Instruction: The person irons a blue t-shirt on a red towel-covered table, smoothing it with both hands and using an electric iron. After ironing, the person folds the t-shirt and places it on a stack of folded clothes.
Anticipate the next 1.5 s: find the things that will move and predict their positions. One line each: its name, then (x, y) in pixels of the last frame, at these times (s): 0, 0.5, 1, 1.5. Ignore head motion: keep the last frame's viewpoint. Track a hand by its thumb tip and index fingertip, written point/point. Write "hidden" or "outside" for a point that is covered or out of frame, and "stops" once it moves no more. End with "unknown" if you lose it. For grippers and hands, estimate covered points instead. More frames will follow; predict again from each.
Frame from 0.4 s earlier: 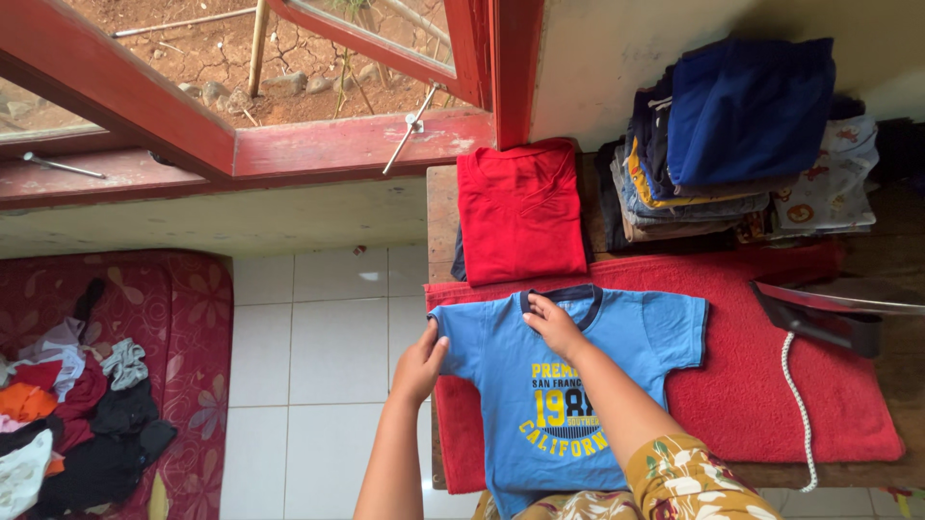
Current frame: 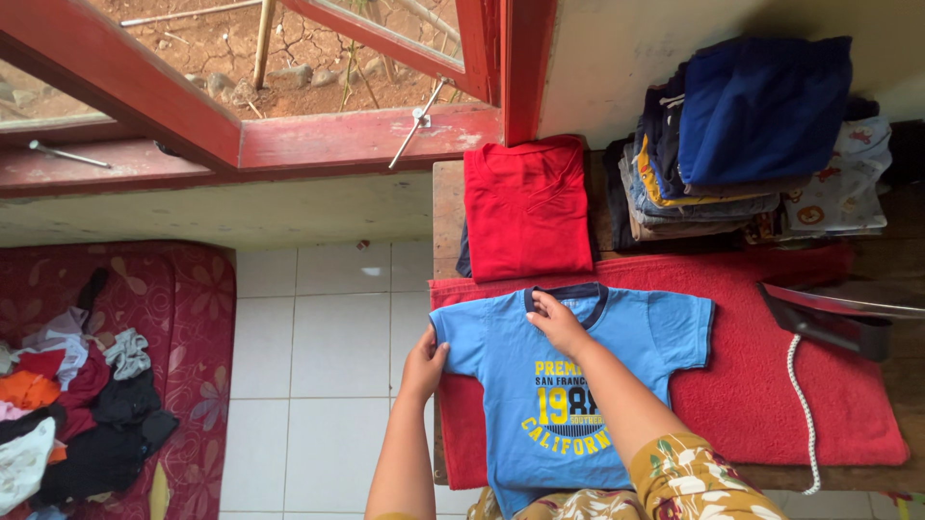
left hand: (448, 344)/(440, 319) (446, 339)/(421, 315) (446, 341)/(423, 317) (535, 405)/(526, 366)
right hand: (529, 316)/(530, 296) (537, 312)/(540, 297) (506, 333)/(502, 296) (666, 394)/(686, 370)

